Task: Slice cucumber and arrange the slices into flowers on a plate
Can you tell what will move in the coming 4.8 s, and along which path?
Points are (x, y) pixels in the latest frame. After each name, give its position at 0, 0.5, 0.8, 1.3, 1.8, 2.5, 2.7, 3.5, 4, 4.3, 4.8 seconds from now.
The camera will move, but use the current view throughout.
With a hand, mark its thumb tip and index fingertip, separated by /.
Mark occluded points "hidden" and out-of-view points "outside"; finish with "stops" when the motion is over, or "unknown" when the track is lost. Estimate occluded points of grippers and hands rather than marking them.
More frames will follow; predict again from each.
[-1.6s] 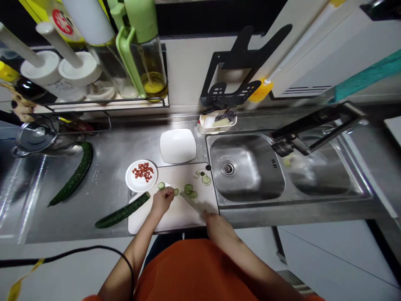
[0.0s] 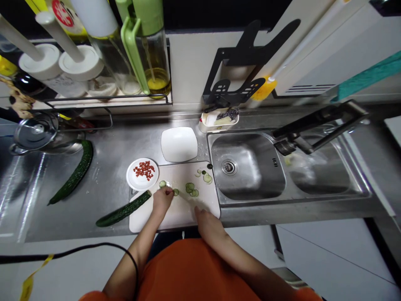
cucumber slice: (176, 192) (172, 189) (164, 184) stops
cucumber slice: hidden hidden hidden hidden (191, 186) (191, 186) (183, 184) (177, 190) stops
left hand: (172, 192)/(173, 192) (170, 189)/(170, 191) (162, 186)/(161, 184) (176, 185)/(176, 181) (190, 188)/(190, 184) (188, 189)/(189, 188) (182, 186)/(183, 187) (172, 190)/(174, 192) stops
right hand: (204, 218)/(197, 215) (215, 224)/(204, 219) (215, 224)/(204, 218) (214, 222)/(204, 217) (215, 222)/(206, 218) (217, 224)/(205, 217) (218, 225)/(206, 219) (213, 220)/(202, 213) (207, 215)/(199, 212) (206, 215)/(198, 212) (214, 223)/(203, 215)

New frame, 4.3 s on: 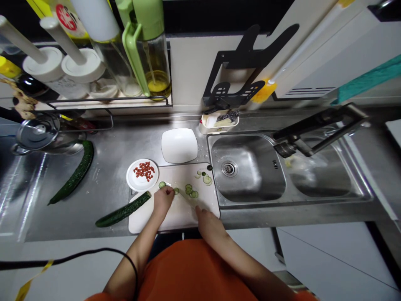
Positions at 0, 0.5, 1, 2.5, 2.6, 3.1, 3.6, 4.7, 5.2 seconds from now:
cucumber slice: (177, 191) (176, 191) (163, 184) stops
cucumber slice: hidden hidden hidden (190, 188) (189, 188) (179, 191) stops
left hand: (172, 191)/(174, 193) (173, 191)/(174, 193) (161, 186)/(160, 185) (186, 192)/(188, 193) (184, 191)/(187, 191) (179, 191)/(177, 192) (176, 191)/(178, 191) (174, 191)/(176, 190) (173, 190)/(173, 190)
right hand: (205, 216)/(198, 213) (213, 225)/(202, 216) (216, 226)/(204, 218) (216, 223)/(206, 218) (217, 223)/(207, 218) (219, 226)/(207, 218) (219, 223)/(206, 215) (210, 214)/(200, 209) (219, 221)/(207, 214)

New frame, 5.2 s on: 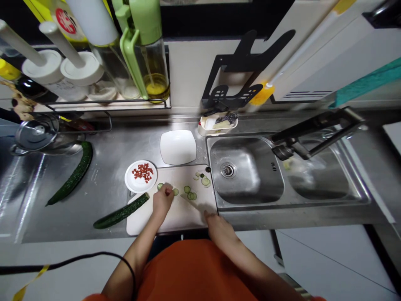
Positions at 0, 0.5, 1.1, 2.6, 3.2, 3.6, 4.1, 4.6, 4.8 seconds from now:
cucumber slice: (175, 191) (161, 186) (161, 186) (161, 186) (161, 186) (161, 186) (161, 186) hidden hidden
cucumber slice: (187, 189) (187, 189) (187, 189) (176, 193) (175, 194) (175, 193) (174, 194) (162, 187) (161, 186)
left hand: (171, 191)/(171, 191) (159, 187)/(157, 188) (184, 189)/(185, 186) (171, 192)/(172, 195) (170, 194)/(171, 196) (170, 194)/(171, 194) (171, 194)/(171, 195) (163, 188)/(162, 191) (159, 188)/(158, 188)

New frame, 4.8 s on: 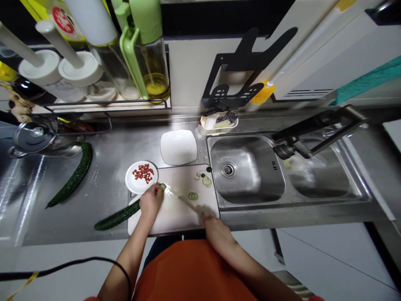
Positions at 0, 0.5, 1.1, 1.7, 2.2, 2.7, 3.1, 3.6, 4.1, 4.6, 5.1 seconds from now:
kitchen knife with black handle: (194, 207) (193, 209) (199, 214) (196, 211) (195, 204) (193, 203) (192, 202) (196, 205) (197, 206) (198, 210) (200, 211)
cucumber slice: hidden (192, 196) (195, 196) (183, 190) (178, 190) (178, 190) (178, 190) (178, 190) (162, 187) stops
left hand: (160, 188)/(159, 189) (173, 188)/(173, 186) (194, 195)/(197, 194) (180, 189)/(182, 189) (174, 190)/(177, 189) (174, 189)/(176, 190) (174, 189)/(176, 189) (175, 189)/(175, 191) (159, 189)/(159, 187) (168, 187)/(169, 185) (191, 195)/(193, 193)
right hand: (213, 223)/(203, 219) (212, 223)/(203, 219) (216, 225)/(209, 223) (216, 224)/(207, 220) (213, 222)/(203, 214) (207, 215)/(200, 213) (206, 215)/(198, 211) (213, 222)/(204, 217) (215, 222)/(206, 218) (216, 223)/(207, 220) unknown

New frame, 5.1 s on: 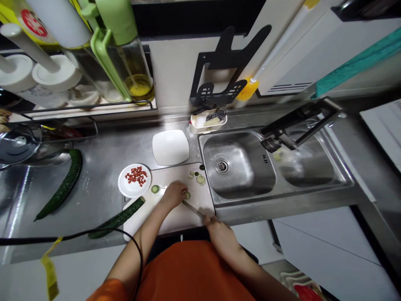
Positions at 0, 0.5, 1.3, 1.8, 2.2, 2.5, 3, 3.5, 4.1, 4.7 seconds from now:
kitchen knife with black handle: (195, 210) (197, 211) (196, 208) (194, 206) (190, 204) (189, 203) (189, 204) (194, 207) stops
cucumber slice: (187, 196) (187, 195) (175, 193) (173, 193) (173, 193) (173, 193) (173, 192) (173, 193) (156, 189) (155, 189)
left hand: (185, 194)/(187, 192) (186, 195)/(187, 195) (175, 193)/(175, 193) (170, 193)/(170, 194) (168, 194)/(170, 194) (168, 194)/(171, 193) (168, 194)/(171, 193) (171, 192)/(170, 195) (153, 192)/(153, 192) (152, 192)/(152, 190)

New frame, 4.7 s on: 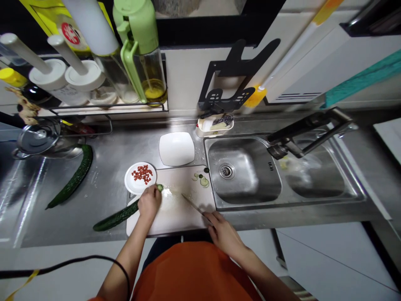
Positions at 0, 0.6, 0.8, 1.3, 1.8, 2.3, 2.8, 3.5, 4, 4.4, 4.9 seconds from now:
kitchen knife with black handle: (197, 209) (204, 187) (205, 186) (204, 186) (203, 184) stops
white square plate: (177, 149) (177, 149) (177, 149) (177, 149) (177, 149) (177, 148) (177, 149) (181, 180) (183, 189) stops
left hand: (157, 190)/(157, 188) (157, 190)/(157, 187) (157, 190)/(157, 186) (157, 190)/(157, 185) (158, 185)/(159, 181) (165, 167)/(163, 163) (167, 162)/(164, 162) (166, 196)/(163, 198) (168, 206)/(165, 207) (169, 206)/(166, 208) (157, 193)/(156, 186)
right hand: (212, 225)/(203, 214) (206, 209)/(203, 196) (205, 208)/(202, 195) (205, 209)/(200, 195) (201, 201)/(201, 189) (195, 153)/(196, 152) (195, 152)/(194, 152) (201, 187)/(199, 184) (199, 196)/(203, 190) stops

